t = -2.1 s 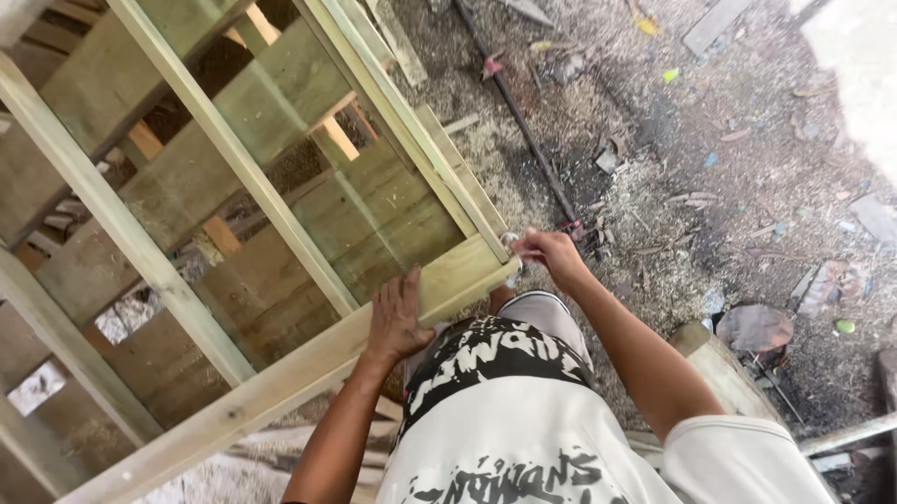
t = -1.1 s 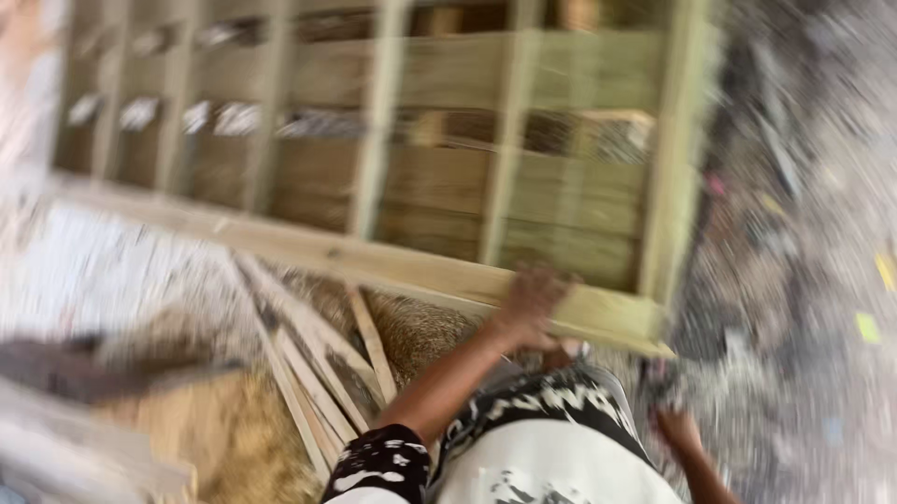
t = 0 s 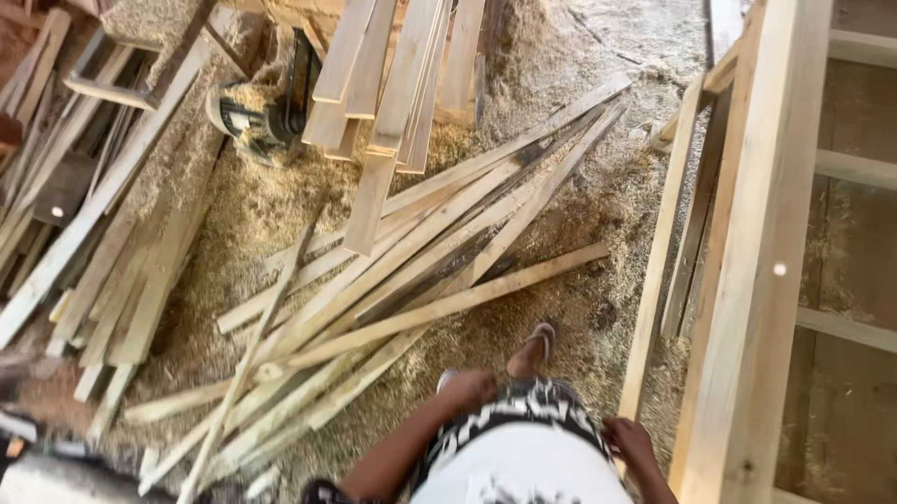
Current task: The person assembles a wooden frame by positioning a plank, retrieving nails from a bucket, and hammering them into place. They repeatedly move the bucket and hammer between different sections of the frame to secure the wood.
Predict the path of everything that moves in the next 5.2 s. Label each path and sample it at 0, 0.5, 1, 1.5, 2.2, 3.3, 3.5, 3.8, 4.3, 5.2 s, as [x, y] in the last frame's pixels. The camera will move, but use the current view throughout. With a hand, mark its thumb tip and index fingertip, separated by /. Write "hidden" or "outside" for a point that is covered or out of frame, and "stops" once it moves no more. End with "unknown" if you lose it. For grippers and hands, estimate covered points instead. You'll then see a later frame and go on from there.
black claw hammer: hidden outside outside outside [716, 252] outside outside outside outside outside
left hand: [500, 389]/[493, 386] [443, 144]/[444, 150] outside outside [582, 278]/[584, 272] outside outside outside outside outside
right hand: [603, 402]/[594, 407] [631, 326]/[621, 335] [581, 251]/[569, 263] [564, 257]/[552, 270] [663, 318]/[684, 321] outside outside outside outside outside

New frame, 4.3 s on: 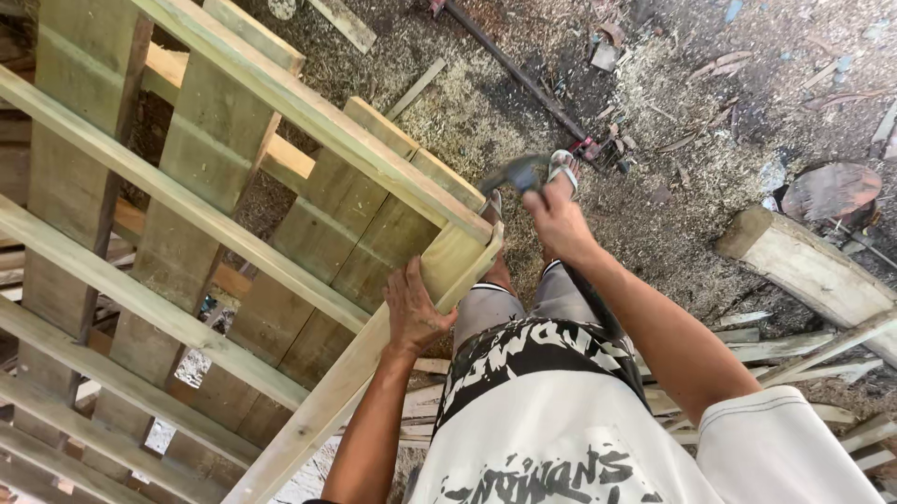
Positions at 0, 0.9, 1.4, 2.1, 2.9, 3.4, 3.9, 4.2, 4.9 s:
black claw hammer: [554, 228] [537, 244] [425, 223] [478, 235] [412, 331] [350, 481] [354, 462] [319, 481] outside
left hand: [453, 309]/[415, 257] [469, 305]/[428, 245] [485, 299]/[439, 236] [485, 275]/[445, 224] [488, 393]/[491, 388] [477, 445]/[484, 434] [456, 449]/[462, 444] outside outside
right hand: [523, 202]/[534, 210] [534, 190]/[538, 206] [475, 144]/[487, 151] [522, 159]/[534, 158] [452, 279]/[451, 269] [372, 415]/[365, 408] [379, 405]/[377, 398] [342, 427]/[342, 419] [301, 498]/[306, 491]

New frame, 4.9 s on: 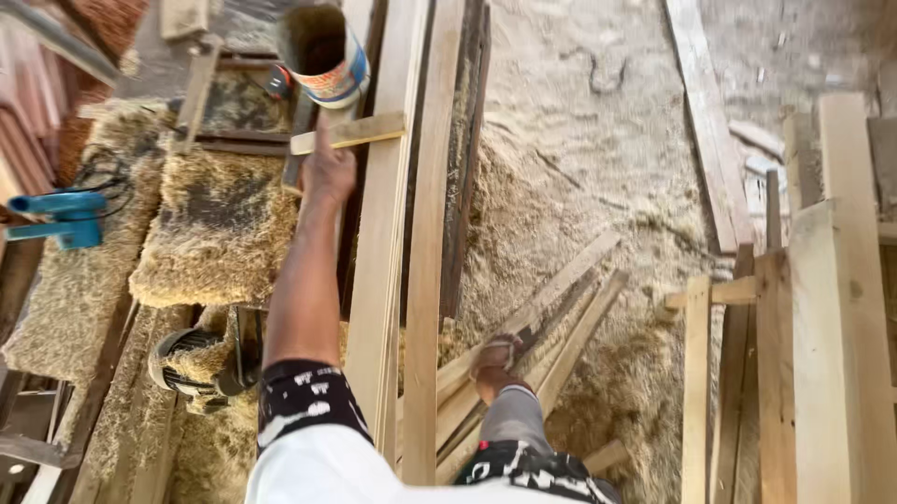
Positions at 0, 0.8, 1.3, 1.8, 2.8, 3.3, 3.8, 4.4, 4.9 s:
blue and white nail bucket: [322, 53] [584, 268] [829, 469] outside outside outside stops
left hand: [346, 150]/[318, 101] [466, 97]/[462, 76] [742, 460]/[733, 454] outside outside outside outside outside outside
right hand: [660, 457]/[659, 476] outside outside outside outside outside outside outside outside

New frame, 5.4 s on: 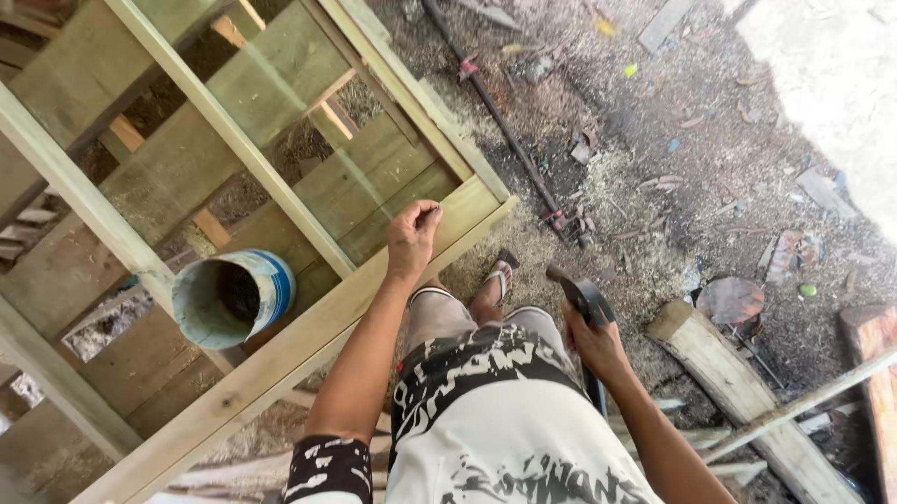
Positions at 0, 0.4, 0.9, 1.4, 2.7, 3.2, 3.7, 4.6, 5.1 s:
black claw hammer: [590, 325] [577, 297] [572, 301] [567, 287] [558, 281] [529, 255] [526, 253] [562, 256] [561, 250]
small metal nail: [429, 213] [438, 214] [468, 205] [474, 207] [482, 209] [488, 208] [489, 210] hidden hidden
left hand: [440, 211]/[440, 213] [448, 217]/[448, 215] [470, 209]/[471, 204] [473, 211]/[472, 204] [484, 212]/[483, 202] [485, 214]/[488, 205] [488, 216]/[489, 207] [486, 267]/[453, 201] [487, 257]/[454, 199]
right hand: [566, 306]/[567, 325] [553, 284]/[551, 290] [546, 288]/[548, 289] [542, 273]/[544, 271] [535, 262]/[541, 267] [512, 255]/[530, 233] [514, 260]/[525, 240] [543, 255]/[549, 248] [542, 259]/[553, 248]

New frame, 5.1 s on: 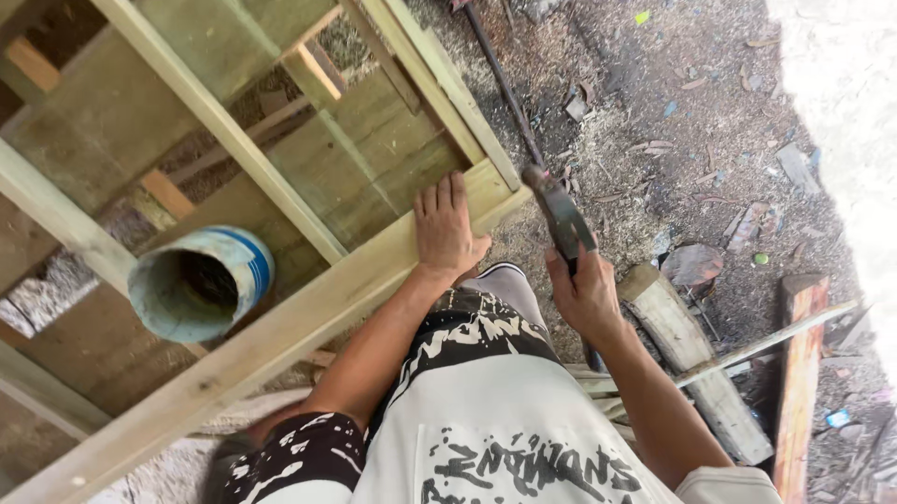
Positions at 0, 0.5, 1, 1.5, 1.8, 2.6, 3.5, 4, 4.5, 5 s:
black claw hammer: [572, 245] [572, 239] [591, 257] [611, 214] [572, 231] [548, 223] [633, 250] [549, 349] [517, 363] [543, 343]
left hand: [484, 236]/[453, 172] [486, 231]/[453, 172] [484, 232]/[452, 171] [482, 228]/[451, 169] [481, 225]/[454, 167] [483, 227]/[453, 169] [493, 216]/[460, 159] [231, 248]/[230, 241] [265, 257]/[270, 254] [261, 254]/[258, 243]
right hand: [551, 254]/[562, 241] [557, 248]/[560, 231] [563, 266]/[561, 253] [592, 248]/[591, 227] [568, 256]/[566, 246] [537, 233]/[545, 234] [597, 249]/[602, 248] [523, 342]/[532, 328] [490, 354]/[496, 368] [516, 337]/[525, 345]

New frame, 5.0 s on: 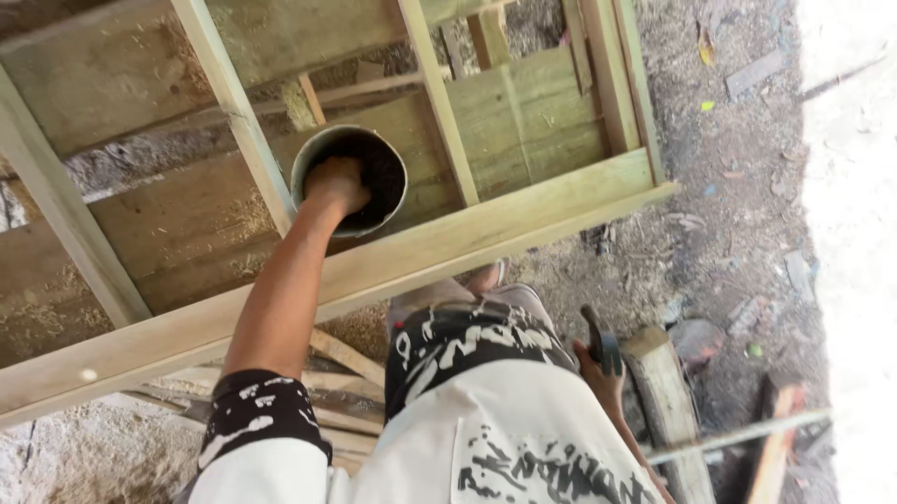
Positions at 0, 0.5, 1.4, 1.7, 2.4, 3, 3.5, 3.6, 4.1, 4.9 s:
black claw hammer: [603, 353] [628, 346] [574, 292] [549, 288] [533, 266] [590, 283] [569, 273] [558, 272] [526, 260] [581, 275]
small metal nail: hidden [445, 220] [475, 223] [479, 224] [480, 225] [483, 228] [483, 228] [483, 228] hidden hidden
left hand: [363, 192]/[359, 182] [446, 221]/[447, 221] [473, 228]/[479, 222] [473, 228]/[480, 222] [474, 229]/[483, 224] [471, 269]/[434, 213] [467, 274]/[433, 217] [467, 271]/[433, 215] stops
right hand: [576, 341]/[581, 352] [599, 337]/[603, 352] [552, 294]/[555, 290] [532, 306]/[535, 298] [519, 274]/[532, 269] [574, 291]/[580, 272] [555, 287]/[556, 269] [548, 287]/[551, 263] [522, 278]/[531, 264] [565, 302]/[574, 296]

